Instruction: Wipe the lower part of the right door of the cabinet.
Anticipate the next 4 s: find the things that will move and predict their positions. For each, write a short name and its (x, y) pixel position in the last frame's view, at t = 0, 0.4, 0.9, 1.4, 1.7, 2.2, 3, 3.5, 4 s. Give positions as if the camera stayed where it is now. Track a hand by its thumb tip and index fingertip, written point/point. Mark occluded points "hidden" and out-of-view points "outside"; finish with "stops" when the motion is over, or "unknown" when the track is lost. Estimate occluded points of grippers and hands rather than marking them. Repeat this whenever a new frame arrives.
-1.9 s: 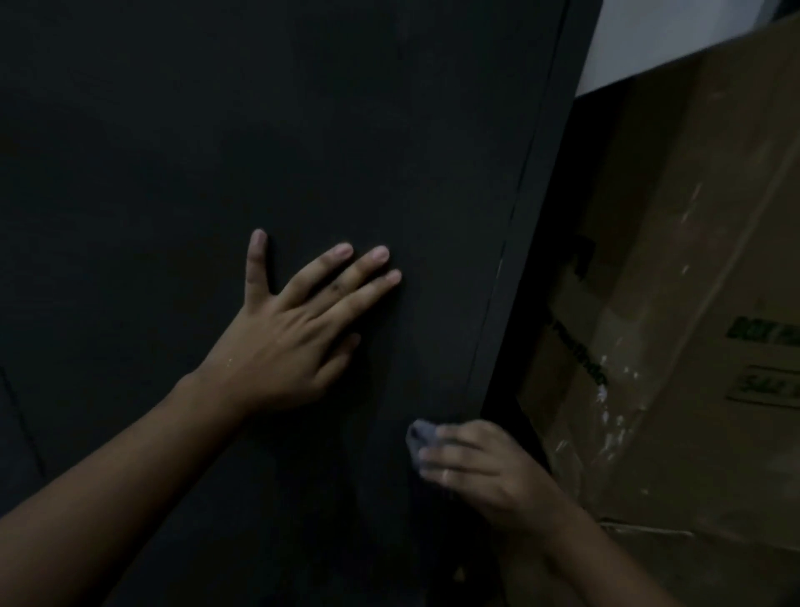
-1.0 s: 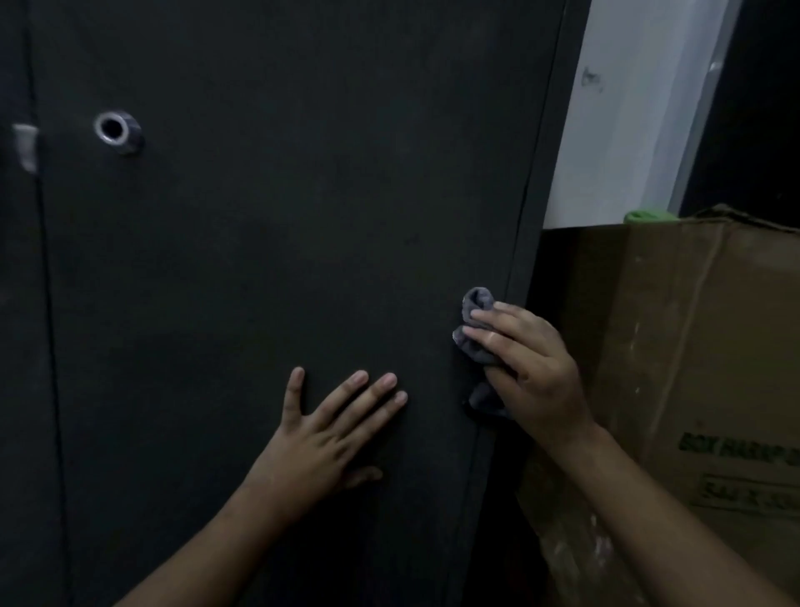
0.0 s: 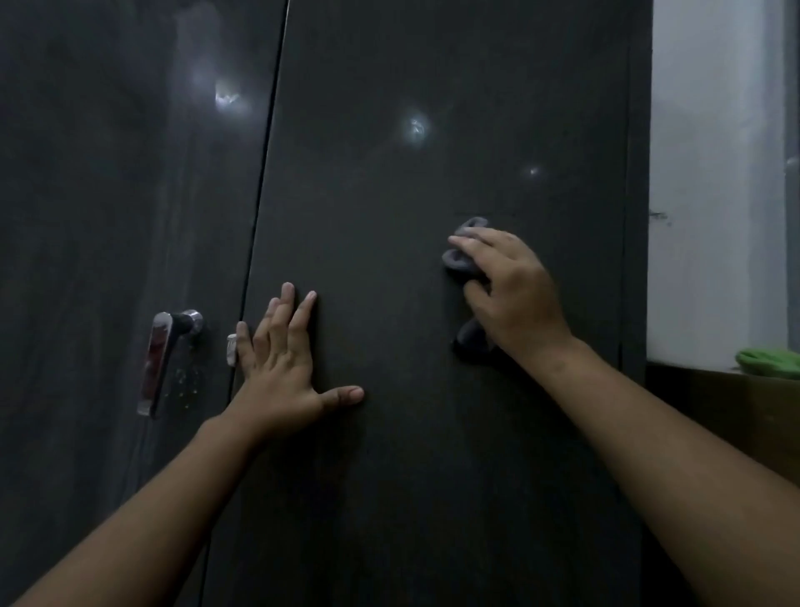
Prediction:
grey and green cleaning cloth: (466, 260) (350, 439) (359, 302) (337, 297) (266, 263) (253, 347) (378, 197) (362, 234) (386, 86)
left hand: (364, 393)/(310, 287) (342, 403)/(307, 293) (321, 405)/(301, 298) (312, 411)/(286, 317) (313, 413)/(276, 322) (304, 424)/(289, 363) (304, 421)/(285, 361) (301, 418)/(283, 363) (334, 196)/(322, 132)
right hand: (478, 283)/(459, 243) (375, 479)/(353, 477) (366, 326)/(346, 308) (355, 319)/(331, 306) (281, 265)/(254, 242) (263, 338)/(222, 347) (377, 215)/(372, 182) (360, 241)/(355, 218) (388, 89)/(375, 79)

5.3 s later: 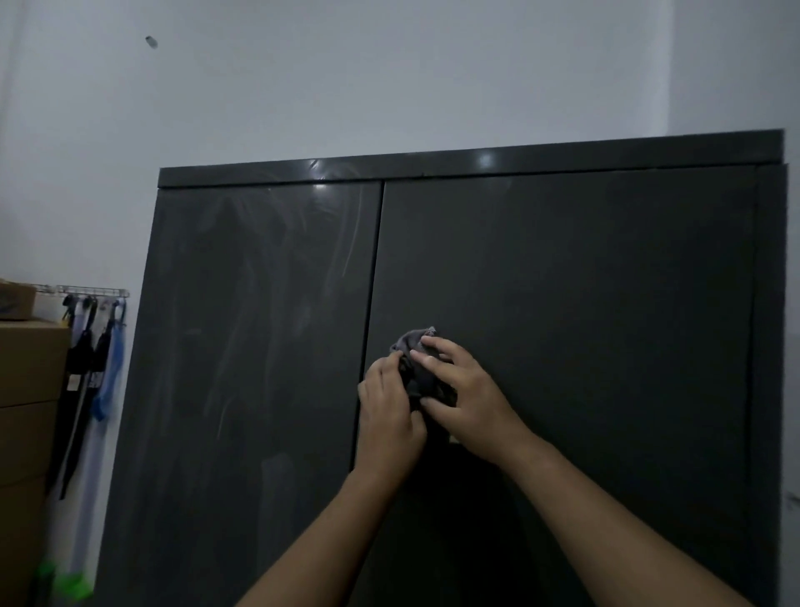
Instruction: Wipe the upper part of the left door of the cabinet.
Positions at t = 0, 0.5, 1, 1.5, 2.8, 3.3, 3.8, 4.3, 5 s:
grey and green cleaning cloth: (419, 363) (413, 244) (427, 238) (404, 219) (381, 187) (438, 166) (355, 171) (288, 177) (293, 164)
left hand: (408, 404)/(400, 352) (445, 264)/(408, 231) (432, 260)/(423, 229) (403, 236)/(400, 201) (373, 199)/(381, 166) (429, 171)/(440, 139) (349, 188)/(347, 156) (285, 194)/(280, 168) (293, 172)/(291, 157)
right hand: (423, 402)/(410, 352) (504, 353)/(484, 311) (492, 352)/(478, 308) (450, 318)/(441, 268) (371, 282)/(381, 235) (372, 283)/(385, 239) (372, 291)/(381, 245) (369, 286)/(380, 249) (325, 240)/(342, 207)

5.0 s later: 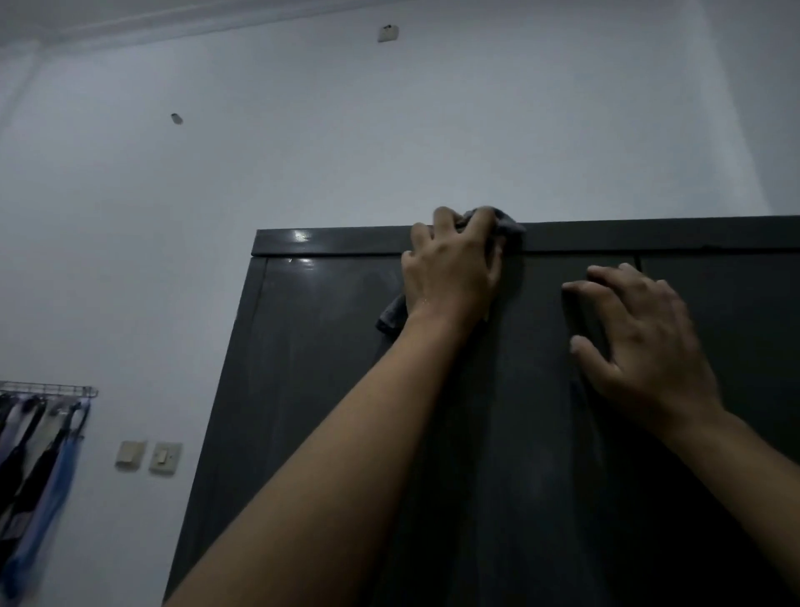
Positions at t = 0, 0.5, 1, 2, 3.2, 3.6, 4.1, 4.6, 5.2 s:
grey and green cleaning cloth: (495, 229) (331, 240) (298, 283) (275, 385) (359, 428) (404, 465) (495, 360) (533, 340) (517, 322)
left hand: (500, 239)/(486, 220) (328, 245)/(312, 234) (287, 306)/(293, 277) (269, 402)/(274, 369) (354, 369)/(341, 330) (392, 414)/(405, 408) (396, 377)/(402, 356) (412, 408)/(417, 365) (403, 410)/(404, 372)
right hand: (575, 337)/(571, 289) (507, 342)/(498, 291) (458, 336)/(456, 282) (353, 391)/(349, 346) (372, 536)/(354, 379) (398, 445)/(390, 393) (489, 380)/(494, 342) (535, 331)/(528, 300) (514, 314)/(507, 281)

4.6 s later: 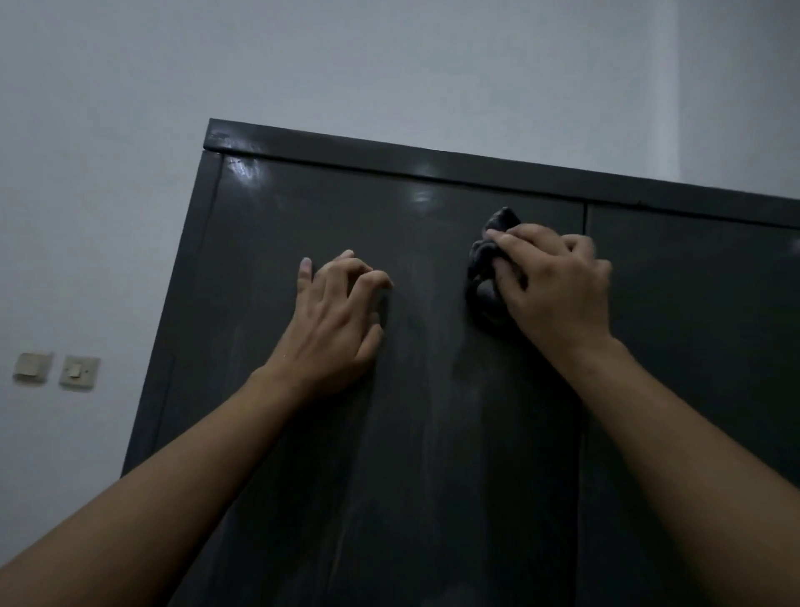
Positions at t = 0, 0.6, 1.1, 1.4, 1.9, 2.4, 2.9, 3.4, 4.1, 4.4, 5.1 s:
grey and green cleaning cloth: (491, 268) (479, 251) (440, 264) (404, 262) (509, 377) (517, 352) (479, 349) (453, 366) (409, 318) (290, 380) (216, 352)
left hand: (378, 320)/(385, 282) (369, 322)/(371, 288) (345, 315)/(357, 281) (346, 314)/(356, 281) (389, 308)/(402, 277) (444, 298)/(449, 263) (359, 289)/(371, 261) (262, 279)/(295, 251) (259, 281)/(292, 252) (259, 283)/(292, 257) (226, 242)/(237, 197)
right hand: (496, 260)/(492, 232) (479, 243)/(475, 212) (449, 261)/(426, 242) (412, 264)/(395, 247) (518, 377)/(492, 358) (526, 354)/(501, 331) (490, 349)/(473, 323) (465, 358)/(450, 332) (416, 317)/(408, 287) (299, 374)/(284, 354) (224, 355)/(212, 328)

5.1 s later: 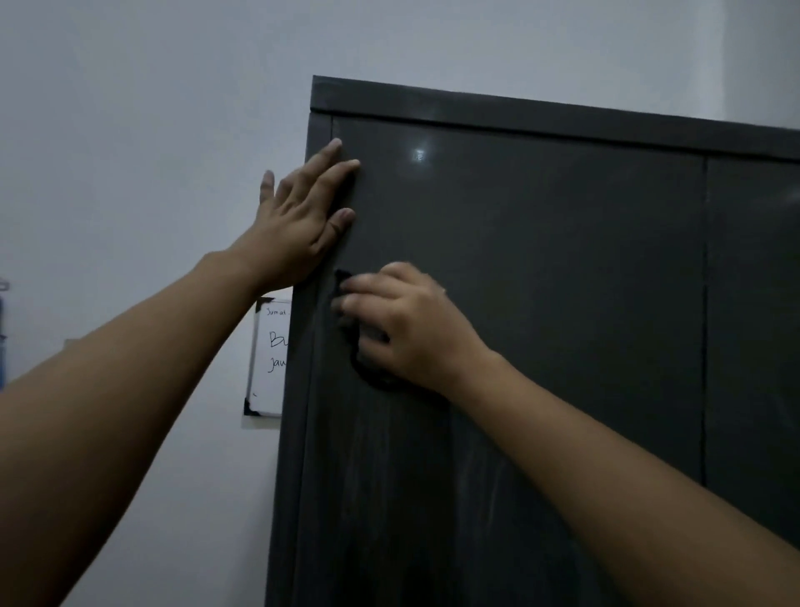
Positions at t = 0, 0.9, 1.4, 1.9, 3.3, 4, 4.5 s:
grey and green cleaning cloth: (352, 325) (337, 404) (365, 467) (394, 470) (598, 439) (765, 407) (779, 405)
left hand: (350, 212)/(352, 163) (348, 216)/(351, 158) (341, 252)/(342, 199) (339, 259)/(339, 208) (462, 338)/(472, 302) (616, 369)/(612, 333) (623, 367)/(620, 332)
right hand: (362, 328)/(344, 302) (357, 423)/(335, 406) (390, 489)/(365, 476) (411, 470)/(389, 462) (607, 429)/(590, 406) (773, 406)/(758, 377) (787, 400)/(771, 373)

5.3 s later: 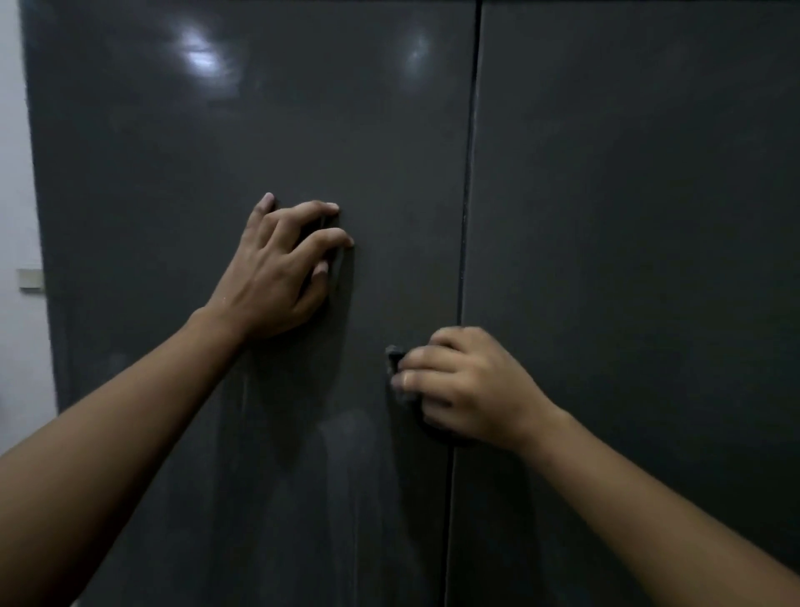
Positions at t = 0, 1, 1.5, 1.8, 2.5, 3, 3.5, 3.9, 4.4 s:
grey and green cleaning cloth: (404, 382) (223, 391) (195, 385) (146, 397) (99, 369) (85, 395) (134, 394) (126, 406) (132, 421)
left hand: (322, 260)/(339, 235) (154, 248)/(181, 223) (137, 252)/(165, 232) (132, 251)/(158, 231) (125, 246)/(149, 229) stops
right hand: (419, 387)/(399, 378) (242, 403)/(224, 398) (210, 391)/(189, 367) (163, 419)/(139, 394) (114, 377)/(96, 354) (94, 406)/(80, 388) (149, 403)/(129, 383) (141, 420)/(120, 399) (145, 434)/(126, 414)

